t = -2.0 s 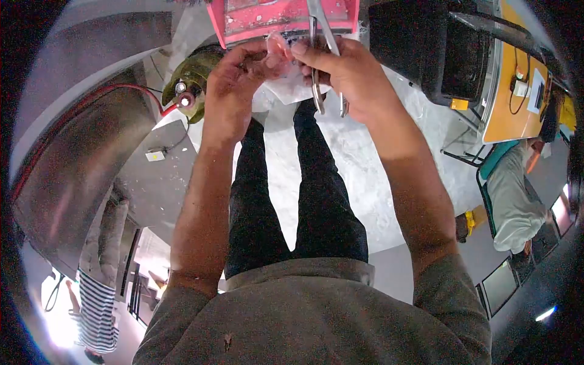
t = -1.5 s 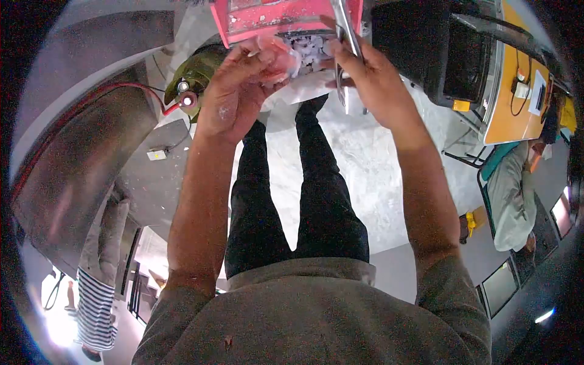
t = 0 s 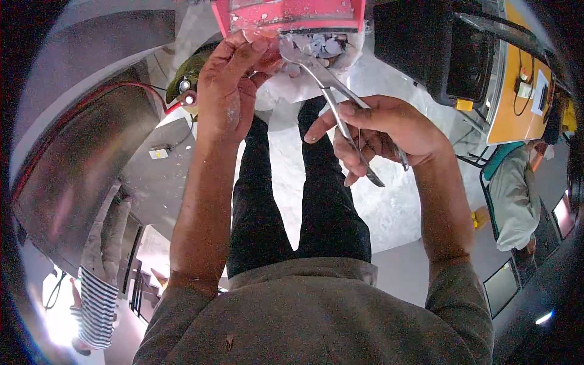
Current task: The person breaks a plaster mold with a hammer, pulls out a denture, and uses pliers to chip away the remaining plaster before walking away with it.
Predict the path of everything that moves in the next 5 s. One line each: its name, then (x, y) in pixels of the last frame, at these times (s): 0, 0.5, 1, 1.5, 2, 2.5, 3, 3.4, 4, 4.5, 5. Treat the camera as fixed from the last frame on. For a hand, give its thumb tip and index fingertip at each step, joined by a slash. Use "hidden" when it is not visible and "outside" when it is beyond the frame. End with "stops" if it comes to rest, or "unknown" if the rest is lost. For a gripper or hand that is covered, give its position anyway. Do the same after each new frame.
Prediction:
metal pliers: (336, 99) (343, 97) (340, 106) (342, 115) (341, 108) (339, 104) (340, 112) (353, 38) (349, 42) (359, 31) (353, 53)
pink upper denture with palate: (264, 52) (273, 56) (273, 58) (272, 60) (272, 60) (277, 60) (273, 62) (292, 68) (293, 65) (284, 65) (277, 48)
left hand: (249, 42)/(258, 34) (261, 46)/(263, 37) (269, 49)/(269, 40) (264, 49)/(271, 34) (263, 45)/(269, 44) (265, 47)/(271, 35) (259, 50)/(258, 42) (275, 56)/(283, 48) (281, 63)/(275, 43) (276, 54)/(269, 38) (252, 49)/(258, 30)
right hand: (345, 102)/(317, 133) (345, 101)/(334, 144) (342, 112)/(321, 144) (347, 124)/(313, 152) (349, 112)/(332, 156) (341, 105)/(344, 145) (338, 104)/(302, 131) (325, 46)/(325, 53) (326, 39)/(311, 44) (331, 38)/(323, 39) (351, 38)/(329, 39)

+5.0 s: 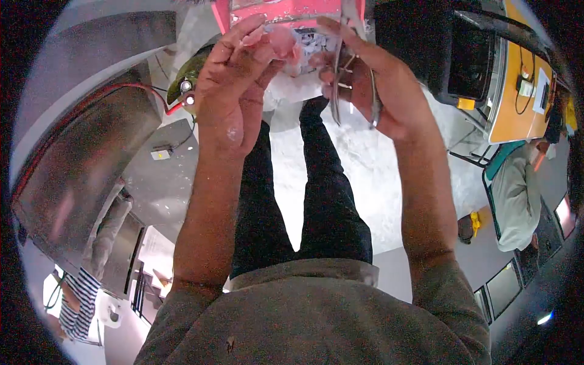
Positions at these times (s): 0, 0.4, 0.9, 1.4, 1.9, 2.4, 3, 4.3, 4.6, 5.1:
metal pliers: (352, 50) (356, 100) (353, 100) (353, 92) (349, 93) (345, 103) (334, 106) (356, 44) (346, 64) (318, 47)
pink upper denture with palate: (276, 46) (259, 37) (259, 41) (258, 36) (257, 39) (268, 45) (260, 47) (275, 70) (250, 85) (266, 97)
left hand: (250, 46)/(256, 28) (251, 42)/(249, 26) (263, 44)/(251, 26) (253, 39)/(249, 17) (255, 40)/(250, 24) (263, 44)/(259, 35) (254, 48)/(251, 35) (244, 56)/(264, 47) (240, 61)/(268, 64) (266, 64)/(290, 82)
right hand: (349, 35)/(328, 37) (361, 143)/(335, 103) (359, 134)/(328, 115) (363, 116)/(330, 127) (357, 104)/(332, 138) (354, 105)/(307, 126) (340, 128)/(302, 133) (327, 43)/(310, 44) (332, 94)/(312, 80) (290, 98)/(293, 74)

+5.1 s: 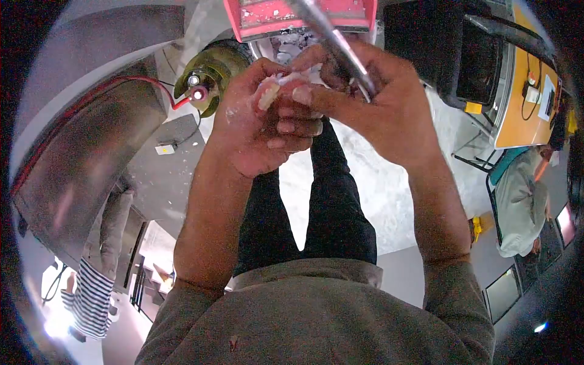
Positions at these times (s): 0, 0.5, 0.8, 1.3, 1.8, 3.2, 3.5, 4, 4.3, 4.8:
metal pliers: (336, 44) (351, 38) (330, 43) (374, 36) (364, 43) (351, 33) (360, 29) (346, 36) (360, 32) (371, 33)
pink upper denture with palate: (281, 92) (301, 91) (292, 93) (286, 88) (291, 84) (291, 56) (300, 59) (305, 68) (312, 70) (310, 64)
left hand: (282, 59)/(306, 78) (275, 46)/(316, 86) (268, 46)/(300, 86) (259, 50)/(296, 75) (262, 43)/(305, 72) (276, 53)/(289, 58) (282, 52)/(295, 55) (283, 59)/(296, 60) (279, 64)/(294, 59) (271, 64)/(289, 53)
right hand: (306, 94)/(309, 70) (309, 77)/(310, 59) (311, 84)/(313, 62) (329, 68)/(326, 52) (316, 70)/(318, 52) (321, 43)/(309, 43) (330, 38)/(315, 41) (320, 47)/(309, 47) (327, 49)/(318, 41) (326, 63)/(324, 40)

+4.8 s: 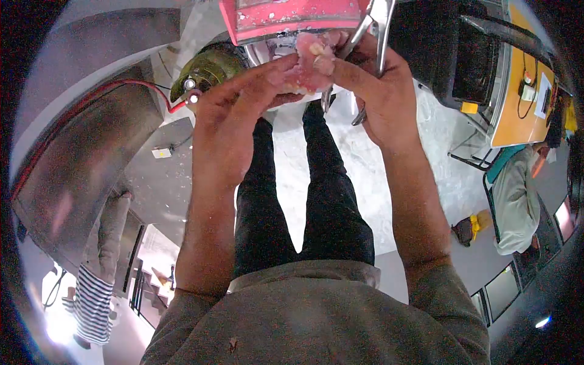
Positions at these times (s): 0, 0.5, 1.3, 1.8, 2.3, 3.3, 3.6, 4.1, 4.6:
metal pliers: (369, 36) (355, 40) (367, 46) (341, 49) (340, 72) (361, 47) (342, 9) (356, 49) (312, 85)
pink upper denture with palate: (308, 68) (300, 75) (298, 87) (296, 80) (297, 60) (318, 8) (321, 1) outside outside
pink U-shaped lower denture: hidden hidden hidden hidden hidden outside outside outside (246, 13)
left hand: (269, 70)/(287, 58) (264, 65)/(285, 69) (259, 83)/(281, 78) (272, 74)/(287, 80) (256, 61)/(280, 62) (289, 19)/(277, 12) outside outside (228, 16)/(250, 17)
right hand: (324, 68)/(322, 44) (309, 76)/(307, 60) (319, 89)/(315, 58) (307, 75)/(301, 58) (327, 45)/(309, 45) (341, 30)/(335, 33) (333, 3)/(333, 4) (348, 60)/(342, 40) (330, 116)/(328, 84)

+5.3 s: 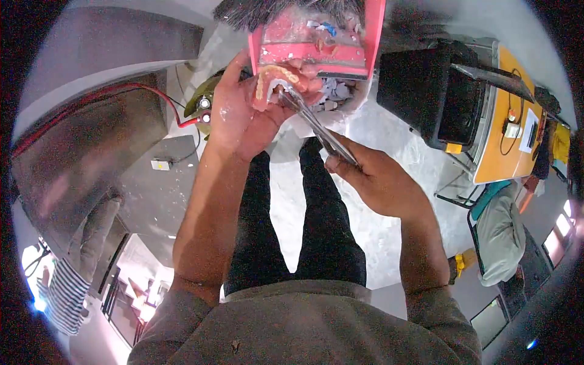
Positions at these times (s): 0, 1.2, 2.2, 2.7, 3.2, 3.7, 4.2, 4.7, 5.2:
metal pliers: (318, 128) (338, 121) (335, 122) (326, 140) (318, 131) (319, 131) (323, 130) (326, 132) (324, 136)
pink U-shaped lower denture: (275, 80) (294, 66) (281, 55) (273, 63) (285, 49) (283, 50) (291, 58) (299, 65) (297, 64)
left hand: (244, 48)/(293, 66) (248, 34)/(314, 47) (256, 22)/(303, 20) (216, 20)/(276, 21) (222, 16)/(278, 18) (219, 13)/(276, 13) (236, 18)/(287, 21) (269, 18)/(314, 32) (248, 21)/(296, 30)
right hand: (333, 160)/(326, 131) (347, 150)/(342, 148) (345, 162)/(345, 150) (334, 174)/(340, 135) (327, 170)/(333, 136) (325, 171)/(331, 133) (329, 172)/(332, 136) (330, 171)/(327, 151) (330, 175)/(330, 129)

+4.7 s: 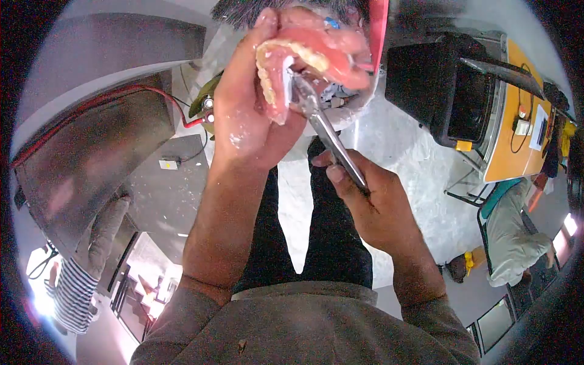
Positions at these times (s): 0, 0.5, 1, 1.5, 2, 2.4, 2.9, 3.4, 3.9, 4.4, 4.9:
metal pliers: (328, 133) (325, 137) (327, 133) (321, 132) (334, 146) (329, 149) (322, 152) (319, 140) (343, 143) (332, 146) (327, 140)
pink U-shaped lower denture: (289, 64) (289, 63) (297, 65) (289, 57) (257, 48) (287, 75) (284, 87) (281, 74) (287, 71) (291, 76) (288, 66)
left hand: (254, 15)/(304, 27) (235, 20)/(286, 26) (272, 16)/(318, 27) (266, 21)/(303, 24) (233, 31)/(277, 6) (272, 44)/(316, 52) (259, 31)/(334, 57) (261, 34)/(312, 50) (256, 38)/(315, 46) (271, 45)/(316, 55) (258, 48)/(306, 40)
right hand: (331, 175)/(329, 153) (331, 179)/(331, 130) (333, 170)/(335, 127) (323, 169)/(315, 151) (342, 184)/(323, 171) (351, 189)/(336, 182) (340, 191)/(335, 190) (330, 180)/(322, 189) (350, 182)/(340, 160) (343, 173)/(329, 167) (332, 169)/(319, 172)

